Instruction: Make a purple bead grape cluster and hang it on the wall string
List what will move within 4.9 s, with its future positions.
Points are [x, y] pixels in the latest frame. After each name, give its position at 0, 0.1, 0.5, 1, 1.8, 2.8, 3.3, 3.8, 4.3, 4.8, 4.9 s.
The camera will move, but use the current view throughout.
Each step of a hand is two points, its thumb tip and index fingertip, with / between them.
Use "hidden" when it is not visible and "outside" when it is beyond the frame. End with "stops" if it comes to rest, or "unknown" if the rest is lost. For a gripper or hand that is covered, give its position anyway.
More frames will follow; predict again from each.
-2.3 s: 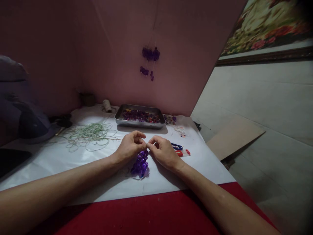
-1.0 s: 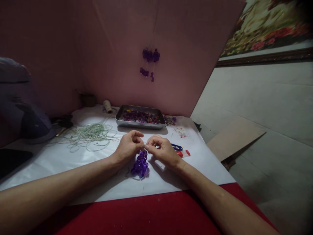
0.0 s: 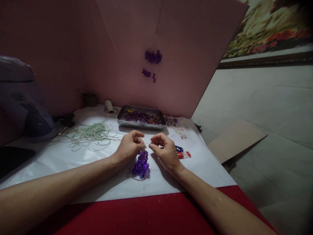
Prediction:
left hand: [147, 147]/[144, 137] [147, 147]/[144, 137] [147, 148]/[144, 138] [150, 148]/[146, 139] [144, 144]/[146, 149] [138, 140]/[139, 144] [145, 147]/[150, 143] [145, 146]/[148, 144] [143, 146]/[147, 147] stops
right hand: [150, 145]/[152, 142] [151, 145]/[152, 142] [150, 146]/[151, 144] [147, 147]/[146, 148] [148, 145]/[148, 149] [150, 146]/[150, 148] [150, 146]/[150, 148] [150, 145]/[150, 147] [150, 146]/[150, 146] [149, 145]/[150, 143] [149, 145]/[150, 142]

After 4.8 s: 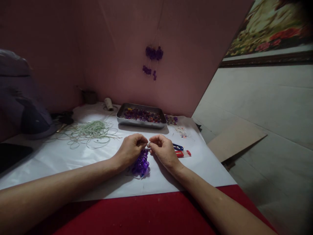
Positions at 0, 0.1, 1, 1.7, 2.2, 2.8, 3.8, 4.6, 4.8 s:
right hand: [149, 144]/[150, 141] [149, 143]/[150, 141] [150, 145]/[149, 149] stops

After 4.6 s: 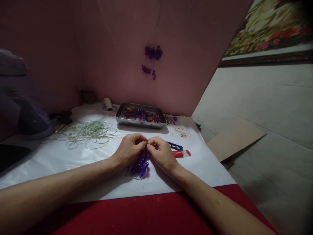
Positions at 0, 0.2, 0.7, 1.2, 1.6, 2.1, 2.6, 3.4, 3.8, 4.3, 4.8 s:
left hand: [147, 144]/[149, 144] [146, 143]/[149, 144] [147, 143]/[150, 144] [144, 144]/[147, 139] [146, 143]/[146, 144] [146, 143]/[147, 145] [144, 141]/[146, 145] [142, 142]/[142, 145] [142, 142]/[142, 145] [143, 142]/[145, 145] [146, 141]/[146, 145]

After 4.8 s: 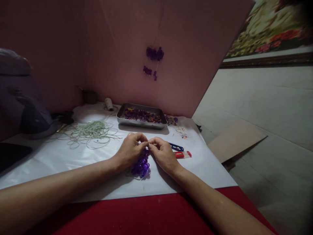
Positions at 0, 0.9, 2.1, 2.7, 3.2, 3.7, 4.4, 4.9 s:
right hand: [148, 144]/[148, 147] [148, 145]/[149, 148] [155, 140]/[154, 143] [157, 144]/[157, 147] [148, 144]/[148, 150] [150, 145]/[150, 150] stops

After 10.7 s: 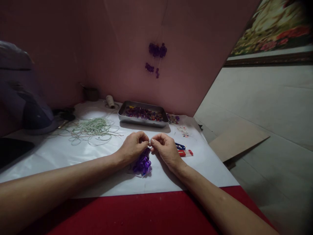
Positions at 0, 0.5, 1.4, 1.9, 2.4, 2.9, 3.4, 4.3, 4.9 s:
right hand: [151, 140]/[153, 141] [151, 140]/[153, 138] [152, 139]/[154, 136] [152, 139]/[154, 136] [152, 139]/[154, 136] [152, 140]/[153, 134] [151, 141]/[153, 134] [150, 145]/[150, 148] [151, 144]/[150, 146]

